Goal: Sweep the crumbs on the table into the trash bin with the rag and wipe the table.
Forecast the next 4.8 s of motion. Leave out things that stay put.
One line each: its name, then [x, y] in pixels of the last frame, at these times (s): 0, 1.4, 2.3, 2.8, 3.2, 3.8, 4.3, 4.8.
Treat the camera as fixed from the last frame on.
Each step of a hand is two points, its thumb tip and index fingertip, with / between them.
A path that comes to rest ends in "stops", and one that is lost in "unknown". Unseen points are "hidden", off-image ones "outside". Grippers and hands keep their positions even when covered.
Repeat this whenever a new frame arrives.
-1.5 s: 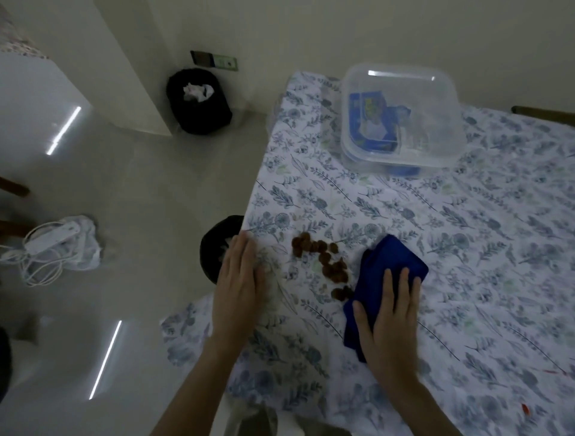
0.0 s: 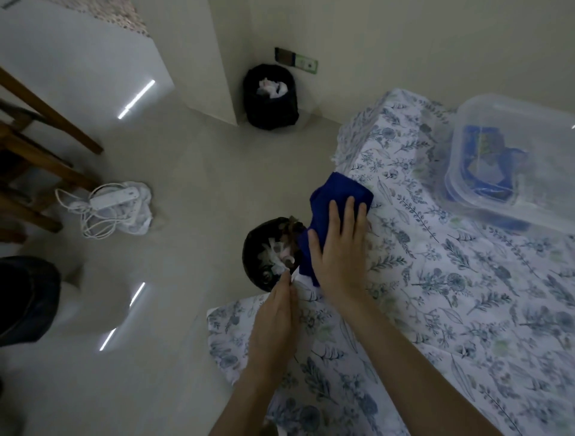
blue rag: [334, 216] [434, 341] outside outside outside outside outside outside
left hand: [292, 287]/[288, 266] [421, 332]/[412, 308] outside outside outside/[562, 408] outside/[565, 409] outside/[568, 406] outside/[570, 412]
right hand: [312, 229]/[334, 205] [439, 377]/[453, 336] outside outside outside outside outside outside

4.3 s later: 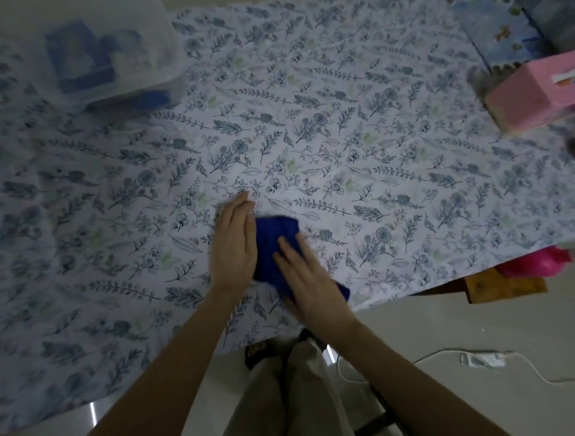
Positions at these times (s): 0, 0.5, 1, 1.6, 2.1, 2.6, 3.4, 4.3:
blue rag: [280, 252] [398, 180] [376, 235] [357, 180] [467, 141] [331, 240] [325, 223] [435, 204]
left hand: [248, 212]/[255, 203] [254, 216]/[259, 205] [308, 174]/[304, 165] [328, 182]/[320, 165] [329, 180]/[322, 168] [273, 175]/[268, 161] [272, 177]/[271, 164] [348, 157]/[338, 147]
right hand: [282, 286]/[279, 252] [387, 203]/[400, 183] [401, 252]/[382, 233] [372, 204]/[361, 183] [467, 158]/[471, 144] [365, 255]/[341, 243] [357, 239]/[335, 218] [459, 220]/[446, 199]

